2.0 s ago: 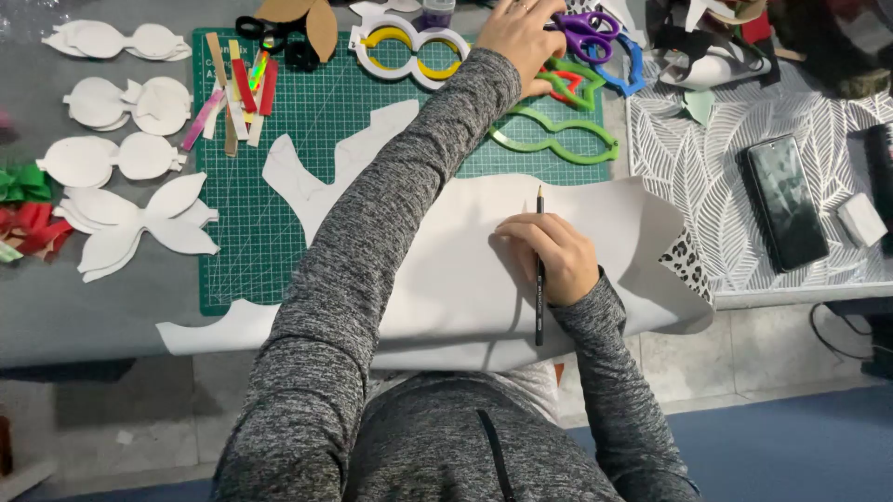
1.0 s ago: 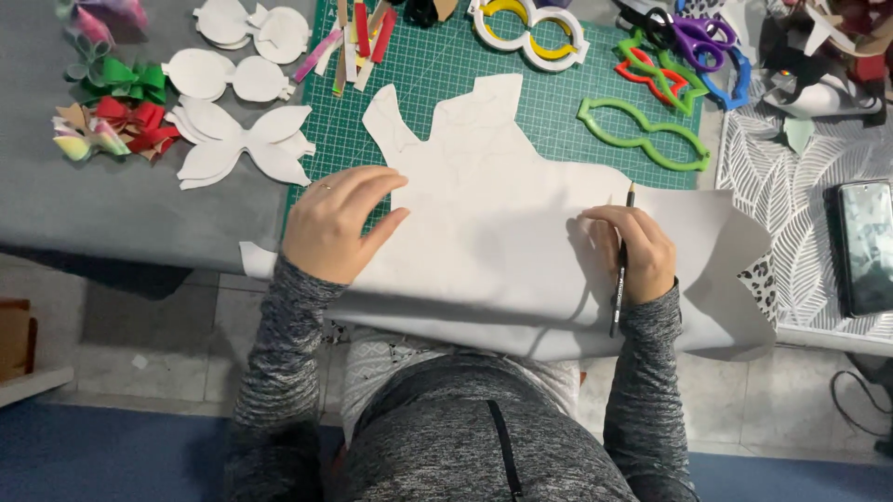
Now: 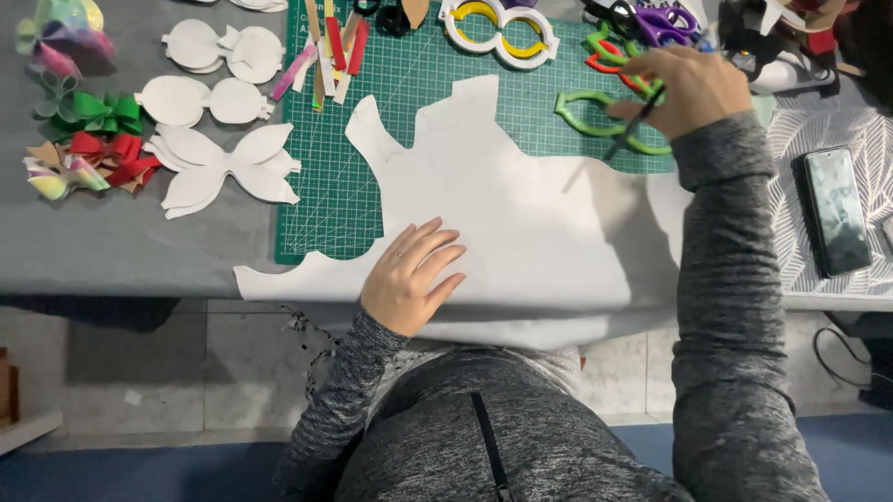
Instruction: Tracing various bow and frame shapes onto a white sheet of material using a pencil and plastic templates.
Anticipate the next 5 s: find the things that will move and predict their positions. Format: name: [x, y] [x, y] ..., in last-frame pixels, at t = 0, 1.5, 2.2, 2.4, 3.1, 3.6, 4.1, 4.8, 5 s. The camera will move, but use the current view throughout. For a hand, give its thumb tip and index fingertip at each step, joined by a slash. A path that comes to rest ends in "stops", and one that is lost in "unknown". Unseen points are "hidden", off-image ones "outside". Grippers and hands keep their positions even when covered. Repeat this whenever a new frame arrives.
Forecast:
black pencil: [639, 117] [641, 204] [630, 192] stops
light green two-lobed bow template: [618, 123] [542, 194] [527, 170] stops
left hand: [460, 277]/[459, 248] [458, 266]/[457, 240] [480, 200]/[467, 139] [484, 196]/[472, 136] [483, 185]/[471, 146] stops
right hand: [613, 110]/[635, 71] [599, 196]/[607, 161] [590, 187]/[598, 161] stops

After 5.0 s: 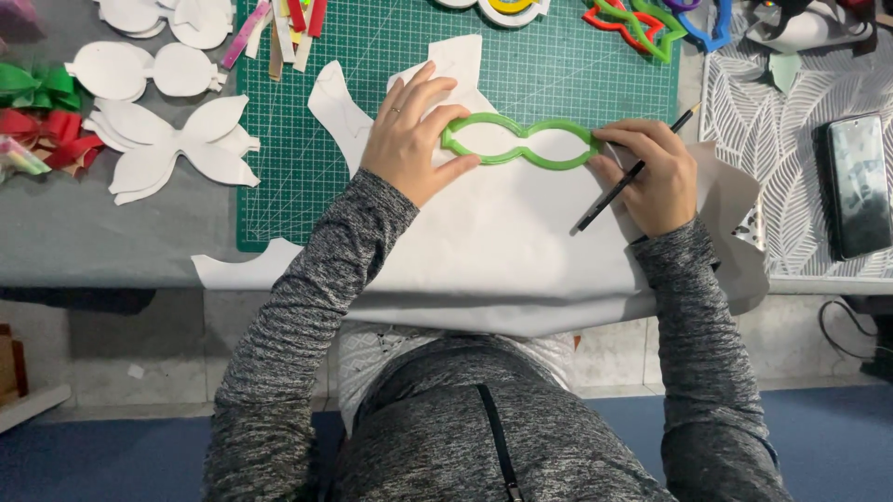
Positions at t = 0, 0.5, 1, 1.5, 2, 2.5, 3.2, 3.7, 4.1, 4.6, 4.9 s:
black pencil: [636, 169] [636, 168] [637, 169] [632, 169] [632, 165] [569, 88] [544, 122] [549, 110] [578, 80] [619, 75] [626, 73]
left hand: [476, 161]/[461, 116] [478, 163]/[460, 122] [479, 164]/[461, 123] [478, 164]/[477, 118] [479, 160]/[484, 121] [478, 165]/[483, 126] [473, 161]/[475, 129] [475, 159]/[475, 132] [486, 160]/[490, 119] stops
right hand: [591, 161]/[601, 131] [590, 161]/[601, 131] [592, 160]/[602, 132] [591, 160]/[598, 132] [594, 153]/[597, 131] [500, 120]/[523, 103] [475, 126]/[502, 118] [480, 123]/[508, 116] [512, 123]/[536, 114] [550, 109]/[573, 103] [556, 106]/[580, 101]

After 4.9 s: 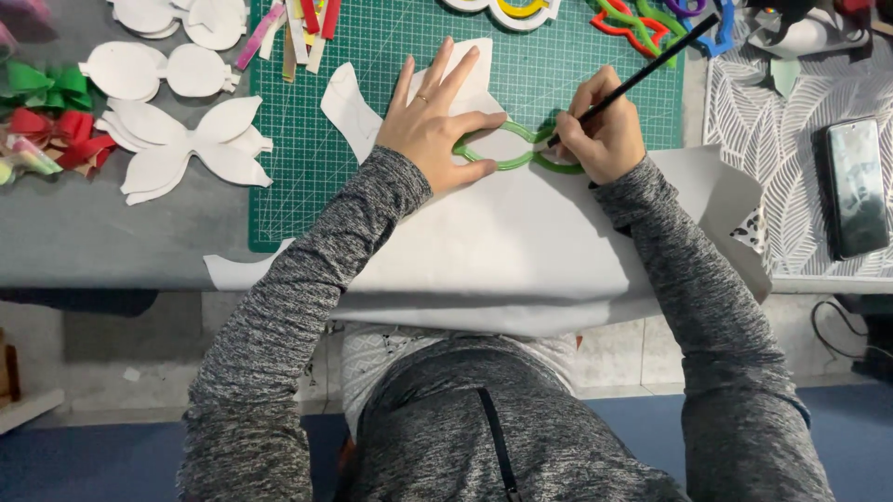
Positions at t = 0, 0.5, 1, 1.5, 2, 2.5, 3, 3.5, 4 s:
black pencil: [631, 81] [560, 129] [561, 134] [614, 162] [663, 139] [619, 180] [617, 180] [661, 126] [634, 139]
left hand: [489, 169]/[495, 127] [483, 170]/[487, 130] [486, 169]/[491, 131] [491, 171]/[495, 127] [491, 171]/[497, 126] [492, 166]/[496, 125] [555, 180]/[562, 132] [549, 175]/[560, 136] [547, 173]/[561, 134]
right hand: [561, 114]/[585, 108] [492, 135]/[520, 125] [495, 135]/[523, 125] [547, 141]/[573, 141] [582, 126]/[604, 121] [583, 171]/[595, 133] [583, 172]/[595, 136] [590, 144]/[603, 132] [566, 144]/[589, 136]

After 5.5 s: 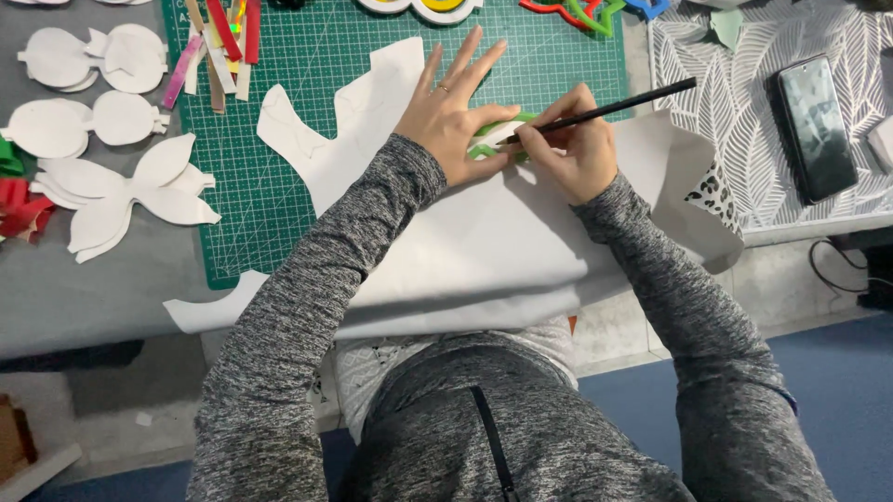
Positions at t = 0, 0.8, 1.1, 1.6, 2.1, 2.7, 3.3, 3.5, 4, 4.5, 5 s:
black pencil: [597, 112] [617, 76] [622, 65] [619, 147] [573, 150] [584, 156] [587, 159] [583, 159] stops
light green two-lobed bow template: [476, 144] [477, 145] [479, 144] [478, 146] [472, 144] [463, 160] [466, 168] [463, 168] [457, 174] stops
left hand: [511, 160]/[513, 118] [510, 163]/[509, 122] [510, 162]/[510, 121] [507, 163]/[507, 118] [416, 231]/[376, 120] [425, 198]/[389, 117] [423, 205]/[395, 149] [422, 201]/[397, 152] [423, 207]/[397, 161] [418, 199]/[393, 157] [417, 205]/[393, 167]
right hand: [527, 132]/[549, 123] [551, 127]/[570, 112] [564, 114]/[585, 97] [578, 127]/[572, 114] [525, 164]/[532, 113] [536, 164]/[543, 131] [537, 170]/[541, 138] [534, 170]/[538, 138] [529, 176]/[534, 143] [527, 173]/[531, 140] [527, 181]/[530, 146]

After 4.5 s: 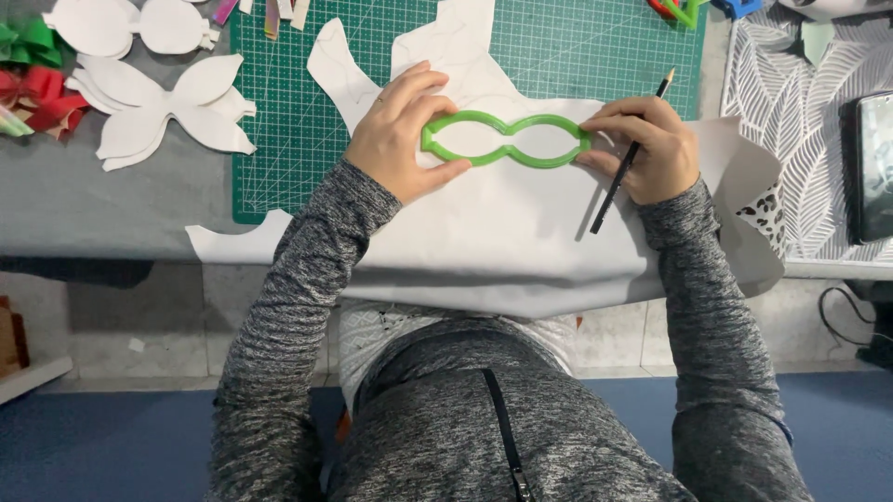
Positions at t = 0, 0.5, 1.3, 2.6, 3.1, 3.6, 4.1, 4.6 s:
black pencil: [632, 151] [633, 152] [631, 152] [628, 154] [630, 156] [628, 157] [633, 156] [558, 97]
left hand: [462, 164]/[447, 114] [459, 170]/[444, 125] [460, 162]/[443, 113] [466, 170]/[464, 119] stops
right hand: [578, 157]/[590, 123] [576, 166]/[588, 129] [578, 158]/[585, 125] [576, 158]/[583, 128] [578, 164]/[586, 131] [578, 165]/[586, 133] [589, 155]/[589, 127] [491, 127]/[510, 112]

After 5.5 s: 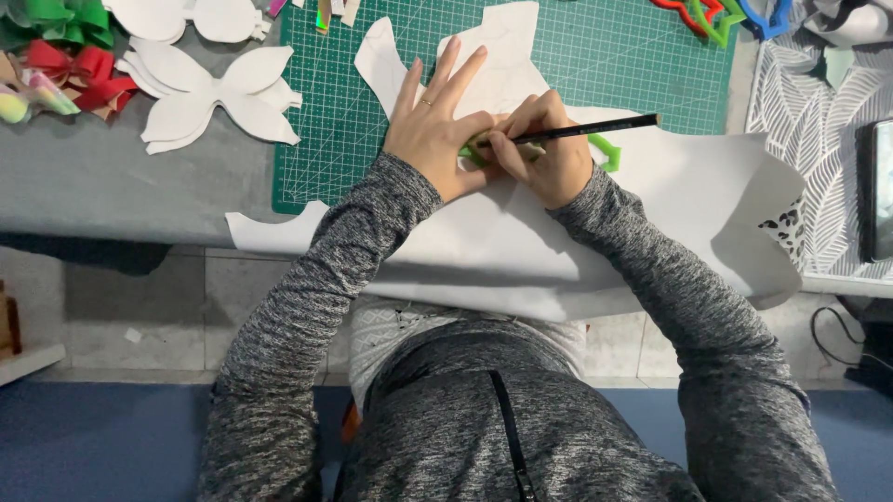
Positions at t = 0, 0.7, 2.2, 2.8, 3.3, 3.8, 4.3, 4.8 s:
black pencil: [567, 132] [627, 76] [581, 150] [636, 169] [636, 178] [622, 177] [630, 175] [667, 136]
left hand: [484, 172]/[481, 137] [502, 173]/[498, 127] [493, 174]/[496, 129] [500, 174]/[497, 128] [498, 173]/[496, 129] [543, 181]/[552, 111] [563, 177]/[573, 134] [554, 171]/[572, 136]
right hand: [495, 137]/[522, 127] [556, 124]/[579, 110] [514, 136]/[541, 131] [567, 142]/[594, 144] [608, 147]/[612, 120] [580, 174]/[598, 129] [594, 167]/[607, 129] [587, 140]/[613, 132]

